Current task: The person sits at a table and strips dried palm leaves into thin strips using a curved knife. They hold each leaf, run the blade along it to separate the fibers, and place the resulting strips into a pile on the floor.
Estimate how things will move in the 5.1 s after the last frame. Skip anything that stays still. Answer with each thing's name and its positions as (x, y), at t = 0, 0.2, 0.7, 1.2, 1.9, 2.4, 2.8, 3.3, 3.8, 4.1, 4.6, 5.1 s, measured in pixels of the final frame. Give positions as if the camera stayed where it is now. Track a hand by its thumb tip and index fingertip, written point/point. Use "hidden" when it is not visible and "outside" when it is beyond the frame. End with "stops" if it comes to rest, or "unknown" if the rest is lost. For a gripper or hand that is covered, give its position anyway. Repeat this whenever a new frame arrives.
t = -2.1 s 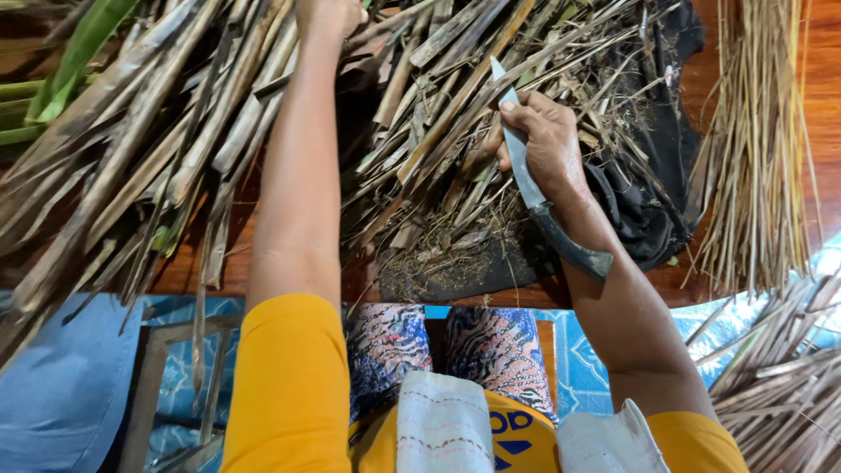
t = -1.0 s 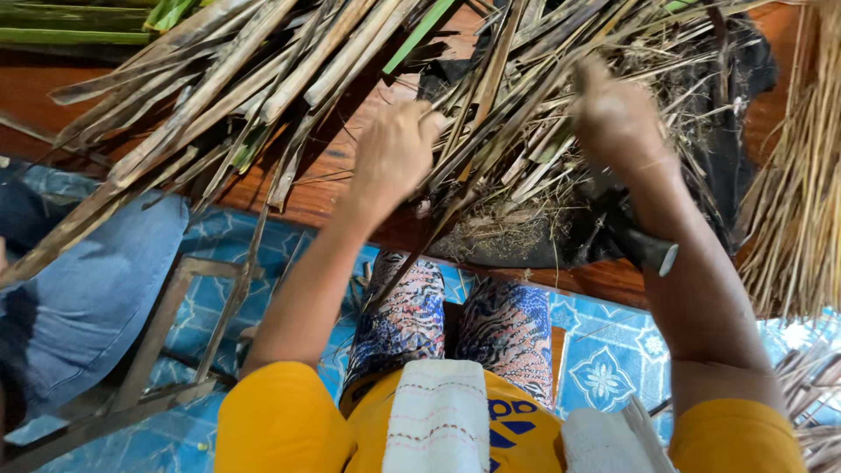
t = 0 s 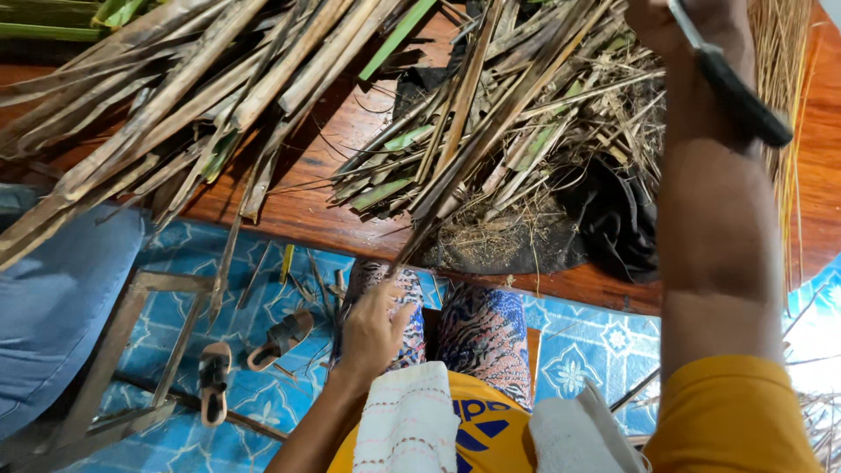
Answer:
curved knife with black handle: (636, 146) (635, 134) (622, 133) (580, 158) (553, 162) (560, 168) (570, 162) (562, 162) (555, 161) (567, 107) (530, 101) (513, 98)
green palm leaf: (399, 37) (399, 37) (399, 37) (399, 37) (425, 9) (469, 1) (532, 71) (533, 52) stops
narrow dark dried palm leaf: (497, 129) (502, 130) (518, 130) (520, 145) stops
long brown dried palm leaf: hidden hidden hidden hidden hidden hidden (353, 41) (349, 36) (405, 13) outside outside outside
left hand: (416, 306)/(401, 283) (423, 304)/(418, 284) (462, 306)/(452, 274) (489, 261)/(491, 218) (393, 63)/(389, 53) (443, 51)/(444, 38) (504, 163)/(482, 123) (316, 92)/(306, 75) (363, 76)/(358, 73) (459, 47)/(470, 45) (473, 51)/(476, 49) (476, 62)/(482, 72)

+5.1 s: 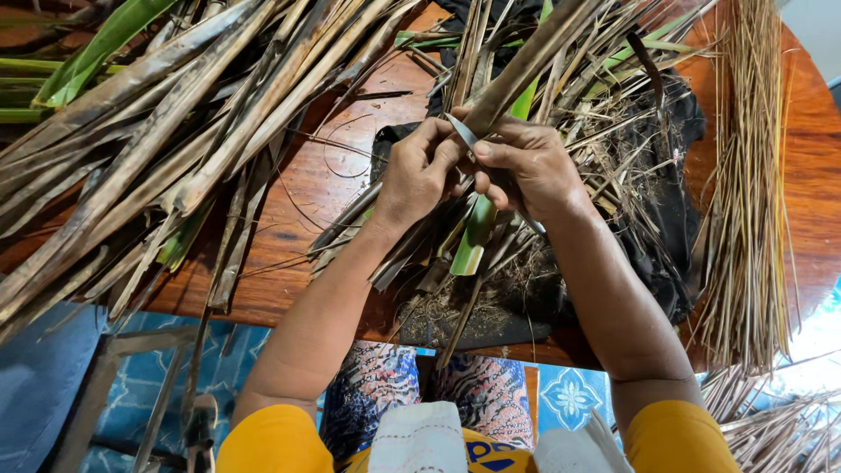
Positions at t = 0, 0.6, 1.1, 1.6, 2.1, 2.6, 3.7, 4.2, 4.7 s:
curved knife with black handle: (499, 177) (485, 179) (468, 156) (508, 168) (544, 179) (583, 179) (741, 202) (777, 218) (775, 207)
long brown dried palm leaf: (528, 63) (573, 64) (556, 60) (531, 73) (540, 77) (574, 88) (506, 101) (374, 62) (420, 52)
pale dried leaf strip: hidden hidden hidden hidden hidden hidden hidden (611, 94) (650, 146)
left hand: (457, 138)/(464, 148) (457, 162)/(466, 176) (456, 152)/(469, 161) (451, 155)/(461, 169) (441, 156)/(449, 181) (437, 126)/(426, 94) (346, 110)/(365, 100) (267, 88)/(277, 76) (365, 79)/(380, 40)
right hand: (476, 148)/(461, 120) (490, 175)/(468, 152) (480, 160)/(469, 147) (517, 120)/(512, 94) (543, 109)/(527, 90) (608, 91)/(614, 52) outside outside outside

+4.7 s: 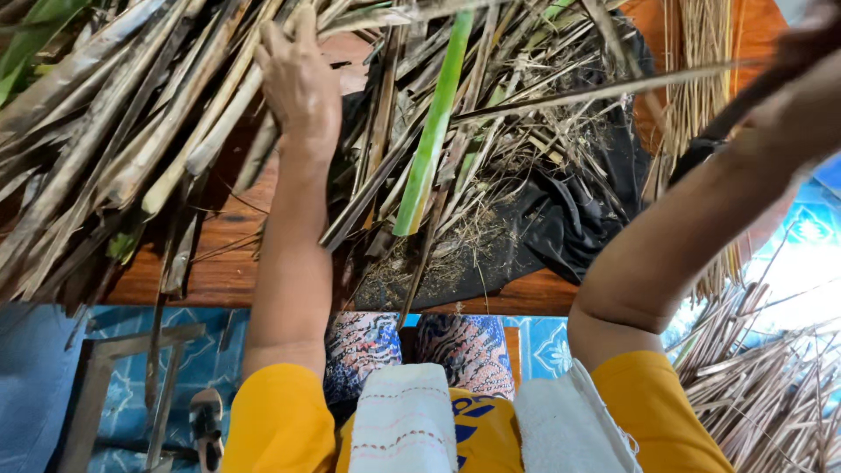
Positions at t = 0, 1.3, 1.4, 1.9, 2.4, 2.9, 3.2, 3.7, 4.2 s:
curved knife with black handle: (710, 138) (496, 115) (528, 101) (477, 130) (517, 126) (492, 113) (468, 115) (500, 125) (452, 111)
long brown dried palm leaf: (348, 18) (449, 53) (468, 38) (488, 17) (490, 24) (496, 16) (491, 15) (486, 20) (500, 15)
pale dried leaf strip: (591, 92) (576, 128) stops
left hand: (297, 53)/(305, 10) (414, 94)/(432, 70) (425, 114)/(436, 89) (423, 88)/(436, 76) (417, 97)/(424, 82) (391, 64)/(409, 68) (409, 73)/(418, 72) (412, 83)/(416, 79) (407, 89)/(417, 85)
right hand: (836, 5)/(804, 26) (475, 30)/(457, 20) (515, 3)/outside (438, 69)/(419, 45) (491, 29)/(480, 24) (457, 52)/(444, 35) (434, 74)/(415, 43) (477, 30)/(455, 21) (427, 78)/(410, 55)

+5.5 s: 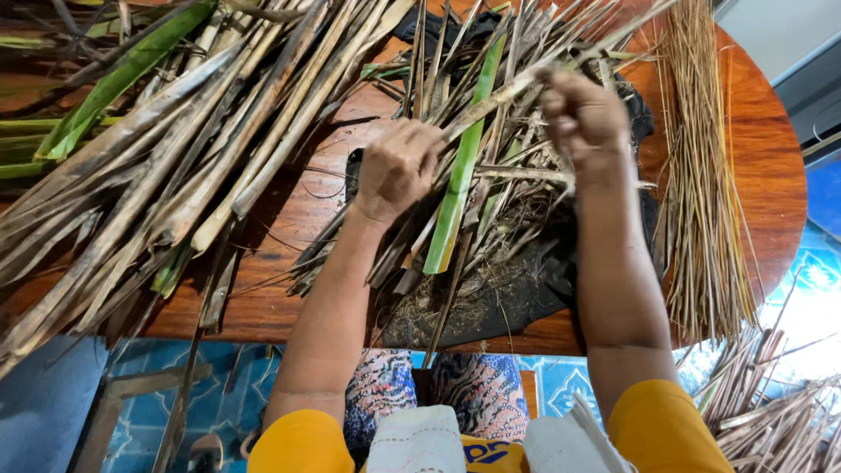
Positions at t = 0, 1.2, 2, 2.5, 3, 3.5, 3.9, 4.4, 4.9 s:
curved knife with black handle: (565, 164) (498, 177) (470, 178) (553, 178) (548, 179) (483, 169) (569, 174) (495, 155) (569, 178)
long brown dried palm leaf: (519, 85) (523, 88) (512, 95) (504, 101) (500, 103) (514, 94) (512, 89) stops
left hand: (444, 143)/(443, 145) (441, 152)/(449, 151) (428, 154)/(434, 157) (424, 153)/(439, 170) (428, 154)/(439, 173) (431, 145)/(439, 152) (434, 148)/(437, 157) (437, 139)/(439, 143) (441, 138)/(439, 128)
right hand: (553, 81)/(544, 72) (462, 132)/(456, 125) (450, 149)/(439, 140) (520, 102)/(501, 86) (525, 94)/(510, 75) (463, 143)/(453, 123) (555, 82)/(546, 62) (475, 125)/(466, 111) (565, 77)/(549, 62)

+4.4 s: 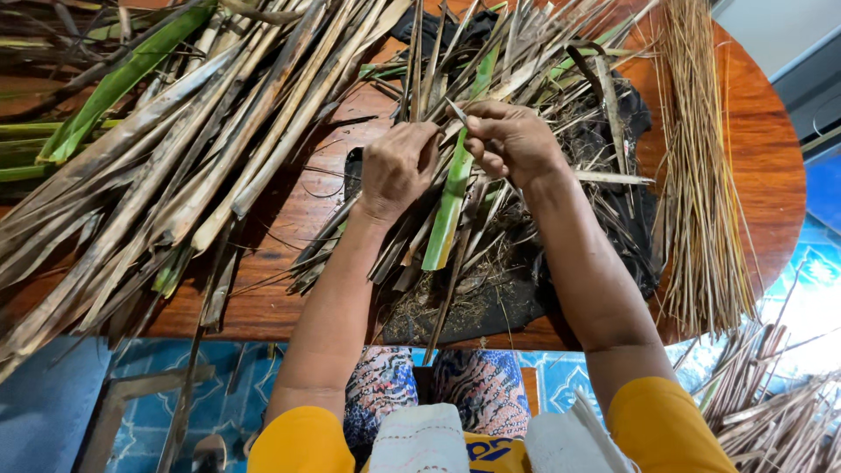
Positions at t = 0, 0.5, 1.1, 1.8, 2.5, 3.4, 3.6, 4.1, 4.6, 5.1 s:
curved knife with black handle: (491, 151) (566, 173) (558, 170) (524, 186) (519, 190) (491, 177) (522, 189) (574, 174) (545, 170) (442, 199)
long brown dried palm leaf: (513, 85) (508, 82) (510, 80) (463, 114) (444, 144) (416, 155) (422, 183) (376, 251) (317, 254) (391, 179)
left hand: (434, 136)/(436, 139) (438, 134)/(436, 125) (435, 131)/(431, 122) (425, 146)/(420, 127) (400, 184)/(403, 162) (408, 197)/(409, 191) (391, 231)/(398, 225) (320, 307)/(323, 303) (272, 284)/(276, 275) (378, 192)/(388, 191)
right hand: (471, 121)/(462, 107) (561, 71)/(544, 57) (539, 82)/(527, 78) (503, 90)/(491, 98) (506, 93)/(477, 85) (461, 130)/(458, 134) (488, 111)/(474, 112) (560, 78)/(550, 78) (517, 88)/(510, 93) (416, 182)/(392, 161)

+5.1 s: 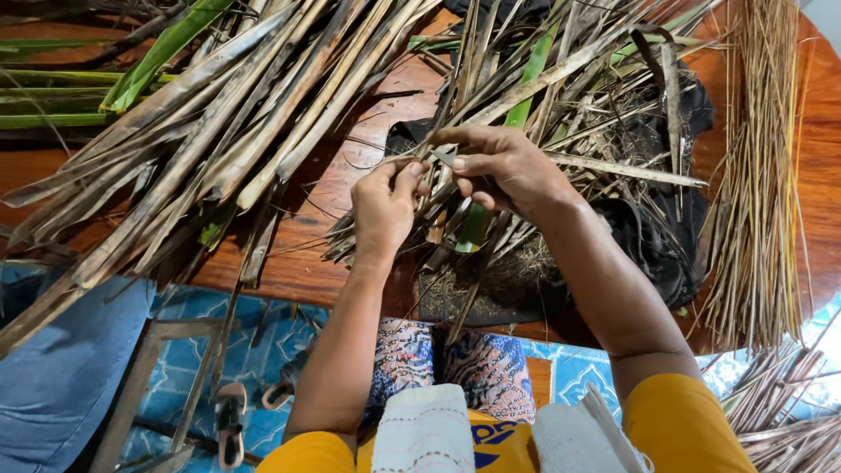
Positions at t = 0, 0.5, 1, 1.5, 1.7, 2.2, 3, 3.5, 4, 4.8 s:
curved knife with black handle: (481, 184) (483, 180) (547, 171) (535, 174) (477, 193) (529, 163) (487, 185) (521, 177) (489, 191) (574, 169)
long brown dried palm leaf: (431, 158) (440, 160) (463, 152) (451, 152) (431, 164) (460, 153) (432, 161) (450, 160) (437, 166) (476, 155)
left hand: (416, 170)/(426, 170) (436, 167)/(444, 167) (443, 202)/(454, 205) (424, 192)/(432, 196) (418, 178)/(423, 180) (430, 199)/(434, 200) (412, 192)/(418, 193) (420, 204)/(423, 206) (425, 195)/(434, 195) (434, 216)/(443, 210)
right hand: (456, 164)/(434, 140) (462, 158)/(447, 146) (516, 106)/(500, 105) (496, 126)/(478, 109) (449, 173)/(435, 164) (498, 114)/(491, 122) (452, 163)/(468, 167) (485, 126)/(489, 135) (461, 163)/(439, 156) (560, 79)/(545, 72)

